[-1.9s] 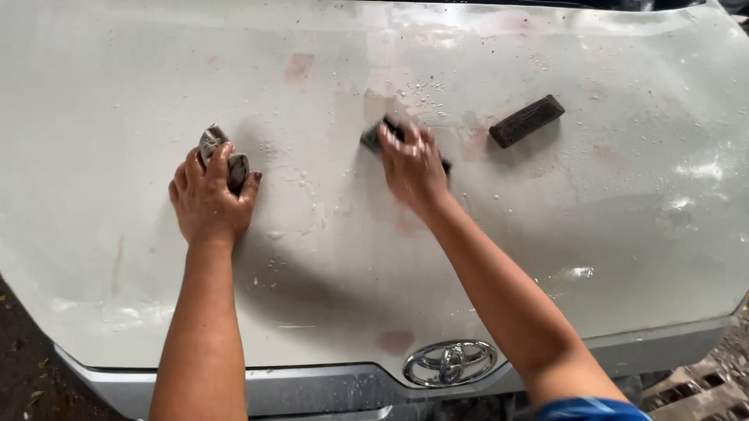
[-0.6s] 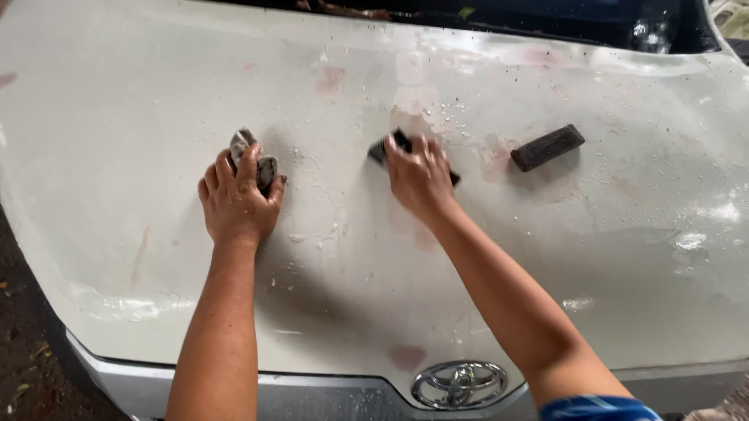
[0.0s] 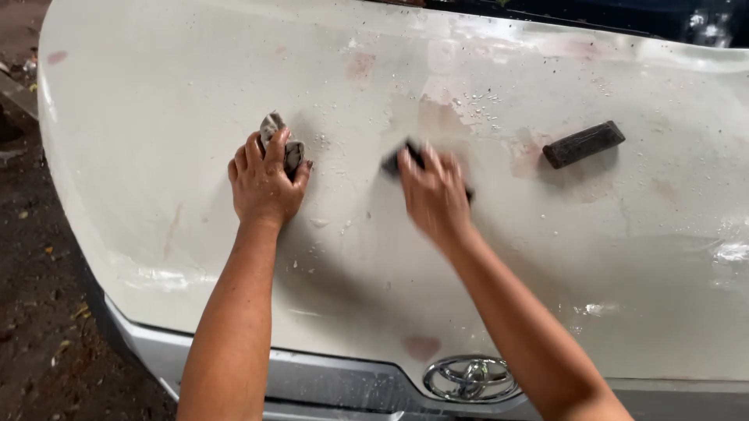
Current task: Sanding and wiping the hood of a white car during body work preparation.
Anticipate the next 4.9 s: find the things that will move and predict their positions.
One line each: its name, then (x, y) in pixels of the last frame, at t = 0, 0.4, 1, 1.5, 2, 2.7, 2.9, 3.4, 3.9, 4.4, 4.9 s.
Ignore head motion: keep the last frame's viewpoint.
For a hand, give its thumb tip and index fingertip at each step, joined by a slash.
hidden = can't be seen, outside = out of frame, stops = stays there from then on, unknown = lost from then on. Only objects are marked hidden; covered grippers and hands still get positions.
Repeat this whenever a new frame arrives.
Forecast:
black sanding block with sandpaper: (426, 177) (433, 149) (443, 190) (436, 200) (442, 247) (455, 180) (454, 190) (477, 194) (495, 197) (506, 211) (496, 196)
right hand: (409, 182)/(408, 157) (412, 165)/(411, 142) (425, 191)/(424, 166) (417, 198)/(417, 174) (418, 236)/(416, 209) (431, 189)/(427, 166) (436, 194)/(435, 172) (457, 194)/(455, 172) (473, 192)/(472, 169) (486, 203)/(480, 183) (477, 191)/(474, 171)

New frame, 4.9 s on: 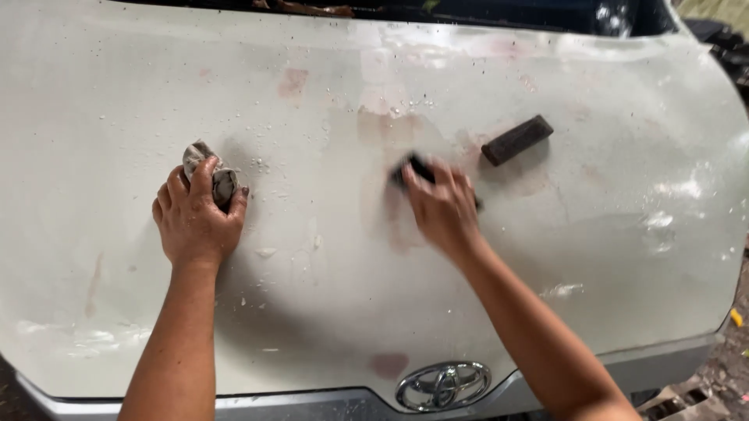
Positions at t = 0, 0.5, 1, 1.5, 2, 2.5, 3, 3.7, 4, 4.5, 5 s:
black sanding block with sandpaper: (434, 187) (426, 188) (419, 201) (425, 214) (428, 233) (434, 262) (445, 256) (384, 193) (410, 260) (392, 253) (389, 251)
right hand: (416, 185)/(410, 166) (409, 189)/(401, 171) (399, 203)/(394, 181) (409, 212)/(399, 191) (410, 227)/(404, 207) (416, 251)/(410, 227) (426, 246)/(421, 222) (374, 222)/(363, 202) (386, 266)/(374, 243) (367, 261)/(358, 236) (364, 264)/(356, 238)

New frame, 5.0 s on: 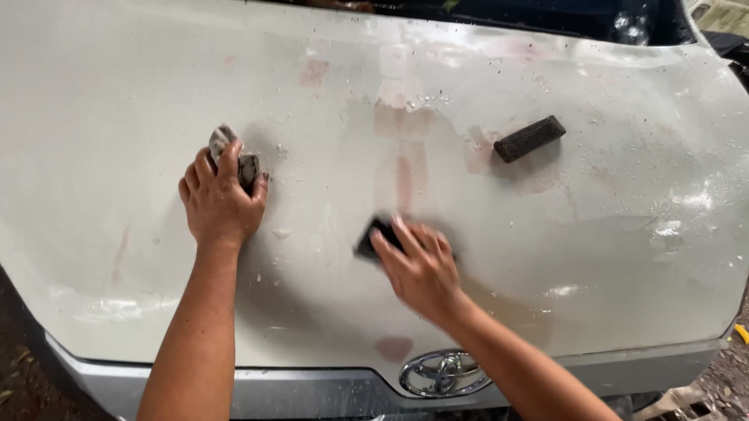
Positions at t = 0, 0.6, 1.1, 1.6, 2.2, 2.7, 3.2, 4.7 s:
black sanding block with sandpaper: (403, 244) (383, 193) (389, 185) (390, 169) (396, 161) (390, 160) (379, 174) (379, 164)
right hand: (378, 255)/(372, 230) (369, 217)/(363, 192) (374, 215)/(369, 188) (372, 189)/(364, 169) (379, 173)/(373, 156) (374, 172)/(366, 156) (364, 192)/(358, 168) (365, 182)/(358, 159)

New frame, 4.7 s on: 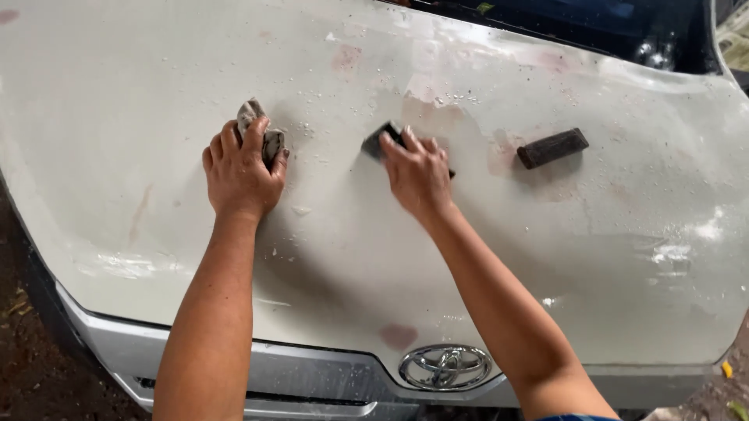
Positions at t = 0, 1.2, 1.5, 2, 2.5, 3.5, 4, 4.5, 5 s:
black sanding block with sandpaper: (406, 156) (428, 252) (434, 198) (444, 233) (456, 235) (582, 256) stops
crumpled gray wet rag: (260, 132) (257, 129) (257, 129) (258, 131) (259, 129) (502, 151) (544, 181) stops
left hand: (283, 156)/(262, 119) (281, 155)/(262, 120) (282, 153)/(262, 118) (279, 153)/(260, 119) (280, 152)/(260, 118) (500, 149)/(484, 152) (457, 158)/(412, 122) (475, 197)/(423, 159) (502, 222)/(463, 175)
right hand: (391, 172)/(386, 149) (410, 248)/(406, 225) (417, 215)/(414, 194) (439, 220)/(436, 202) (440, 240)/(436, 220) (564, 262)/(574, 248) stops

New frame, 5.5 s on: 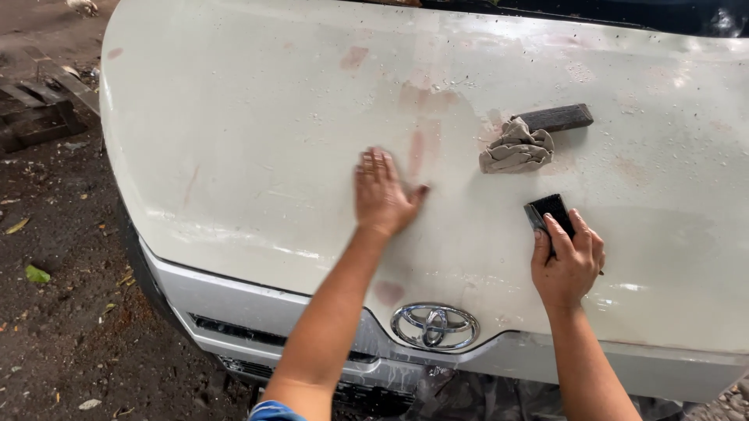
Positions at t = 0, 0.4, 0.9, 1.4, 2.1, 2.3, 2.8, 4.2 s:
black sanding block with sandpaper: (556, 229) (555, 233) (552, 233) (549, 233) (550, 234) (551, 233) (550, 234) (395, 228)
crumpled gray wet rag: (517, 149) (517, 149) (517, 149) (517, 149) (517, 149) (517, 149) (517, 149) (423, 156)
left hand: (425, 184)/(381, 151) (486, 250)/(465, 194) (451, 167)/(401, 141) (447, 176)/(409, 141) (475, 181)/(429, 147) (484, 192)/(441, 154) (413, 180)/(371, 149) (417, 240)/(424, 214)
right hand: (539, 232)/(546, 219) (538, 236)/(547, 222) (536, 235)/(543, 222) (534, 236)/(543, 224) (535, 236)/(544, 224) (535, 237)/(544, 225) (535, 236)/(543, 224) (417, 156)/(425, 145)

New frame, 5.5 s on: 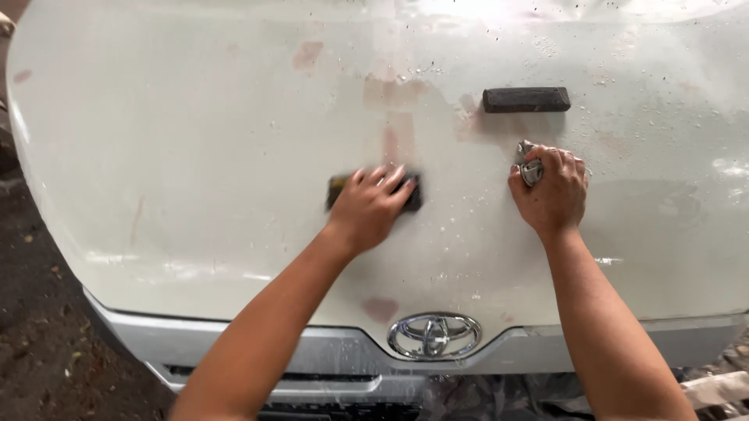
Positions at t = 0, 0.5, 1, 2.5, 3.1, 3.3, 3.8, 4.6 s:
black sanding block with sandpaper: (374, 193) (390, 186) (393, 190) (331, 215) (383, 181) (373, 208) (351, 220) (368, 149)
crumpled gray wet rag: (536, 165) (538, 166) (539, 165) (536, 159) (536, 162) (524, 174) (517, 171) (513, 173)
left hand: (386, 210)/(404, 186) (391, 208)/(408, 185) (404, 214)/(417, 189) (361, 221)/(377, 196) (396, 198)/(409, 170) (389, 215)/(403, 186) (369, 225)/(390, 197) (384, 160)/(397, 141)
right hand: (520, 172)/(535, 159) (521, 172)/(536, 160) (521, 170)/(536, 157) (517, 166)/(533, 152) (519, 166)/(532, 155) (514, 177)/(519, 149) (506, 177)/(512, 151) (504, 179)/(512, 152)

